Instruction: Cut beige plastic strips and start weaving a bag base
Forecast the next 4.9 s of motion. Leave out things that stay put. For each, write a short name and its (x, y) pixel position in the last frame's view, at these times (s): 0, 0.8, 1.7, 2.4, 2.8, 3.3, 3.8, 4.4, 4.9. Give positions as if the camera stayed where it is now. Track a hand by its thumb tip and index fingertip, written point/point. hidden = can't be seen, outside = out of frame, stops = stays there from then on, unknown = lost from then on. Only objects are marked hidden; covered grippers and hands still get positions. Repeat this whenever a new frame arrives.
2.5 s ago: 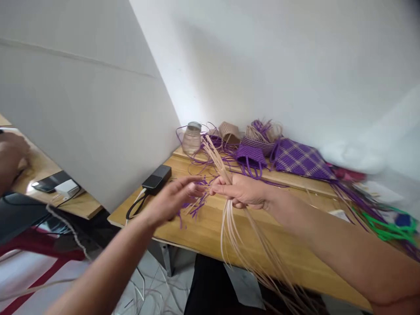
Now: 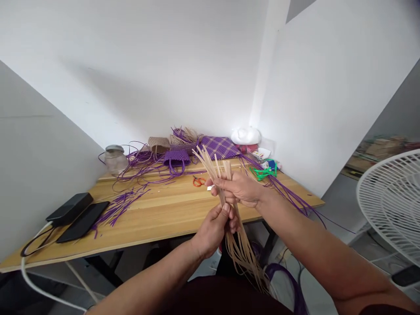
bundle of beige plastic strips: (236, 229) (222, 246) (224, 256) (221, 254) stops
left hand: (230, 202)/(232, 218) (210, 202)/(213, 213) (211, 206)/(219, 211) (209, 205)/(215, 213) (211, 206)/(216, 215) (207, 205)/(212, 214) (205, 204)/(210, 213) stops
right hand: (212, 180)/(207, 186) (197, 198)/(201, 206) (200, 183)/(191, 179) (201, 186)/(188, 185) (197, 192)/(191, 188) (198, 193)/(190, 197) (203, 198)/(188, 196) unknown

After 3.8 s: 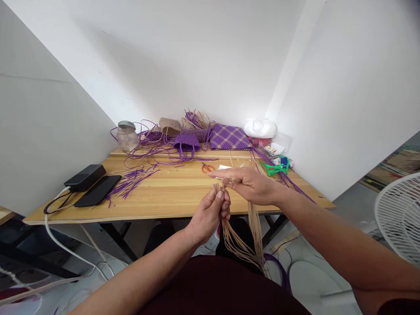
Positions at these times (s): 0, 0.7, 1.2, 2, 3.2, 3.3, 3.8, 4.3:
left hand: (226, 190)/(228, 200) (224, 190)/(227, 196) (227, 191)/(228, 198) (224, 189)/(223, 178) (228, 193)/(232, 202) stops

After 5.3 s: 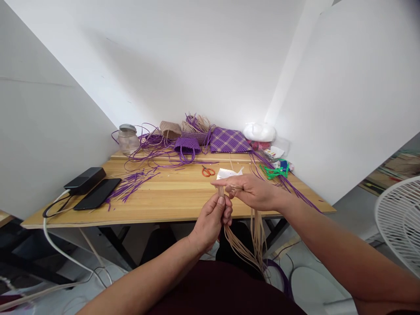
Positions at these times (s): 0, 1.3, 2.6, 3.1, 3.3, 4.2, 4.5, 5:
bundle of beige plastic strips: (238, 242) (236, 243) (238, 235) (239, 239) (240, 242) (241, 239) (242, 239) (233, 234)
left hand: (226, 196)/(230, 206) (225, 195)/(229, 205) (227, 188)/(231, 192) (228, 192)/(232, 197) (231, 193)/(233, 192) (229, 189)/(230, 195) (230, 193)/(230, 200) (216, 185)/(218, 190)
right hand: (227, 188)/(211, 184) (226, 191)/(212, 186) (234, 171)/(216, 191) (235, 171)/(227, 195) (233, 172)/(224, 194) (243, 176)/(224, 172) (224, 177)/(211, 191) (222, 212)/(215, 226)

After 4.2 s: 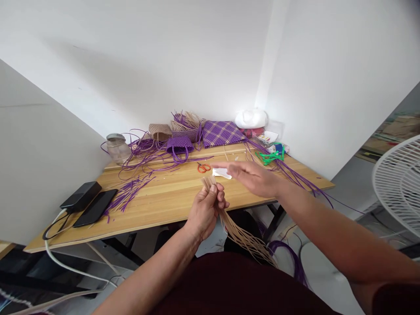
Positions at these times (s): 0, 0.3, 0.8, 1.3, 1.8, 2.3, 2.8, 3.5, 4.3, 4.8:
bundle of beige plastic strips: (235, 230) (235, 230) (228, 226) (229, 220) (227, 218) (225, 220) (222, 220) (225, 228) (228, 231) (227, 231)
left hand: (218, 182)/(221, 188) (220, 186)/(221, 193) (205, 181)/(209, 185) (204, 186)/(199, 178) (193, 187)/(188, 176) (196, 188)/(194, 189) (179, 181)/(180, 179) (209, 189)/(216, 189) (215, 192)/(219, 199) (216, 193)/(220, 200)
right hand: (226, 168)/(210, 166) (206, 172)/(201, 187) (214, 206)/(211, 221) (214, 202)/(216, 216) (215, 203)/(214, 216) (213, 207)/(212, 220) (212, 209)/(212, 222) (212, 206)/(216, 219) unknown

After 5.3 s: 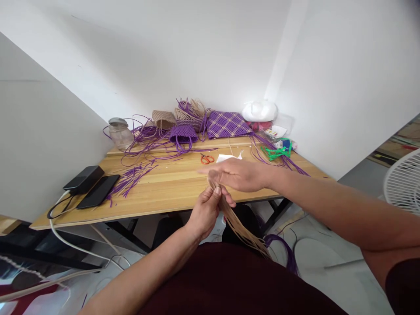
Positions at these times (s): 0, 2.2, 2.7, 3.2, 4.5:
bundle of beige plastic strips: (235, 223) (205, 231) (195, 231) (197, 240) (207, 234)
right hand: (208, 173)/(206, 184) (297, 239)/(301, 248) (240, 230)/(241, 233) (214, 237)/(211, 240) (228, 223)/(226, 225)

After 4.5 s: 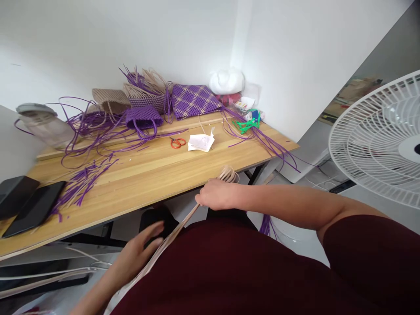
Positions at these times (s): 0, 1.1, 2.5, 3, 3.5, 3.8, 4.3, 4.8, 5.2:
bundle of beige plastic strips: (187, 219) (224, 179) (188, 168) (190, 170) (191, 172) (195, 171) (194, 172) (197, 177) (198, 177)
left hand: (170, 227)/(172, 212) (221, 201)/(221, 184) (188, 178)/(199, 183) (189, 180)/(199, 184) (190, 181)/(199, 187) (193, 183)/(198, 184) (192, 184)/(199, 185) (195, 188)/(201, 200) (193, 188)/(203, 199)
right hand: (207, 203)/(205, 205) (219, 203)/(224, 207) (200, 156)/(201, 157) (205, 161)/(204, 164) (208, 164)/(207, 164) (212, 160)/(209, 160) (208, 165)/(210, 166) (209, 166)/(201, 162) (211, 166)/(210, 168)

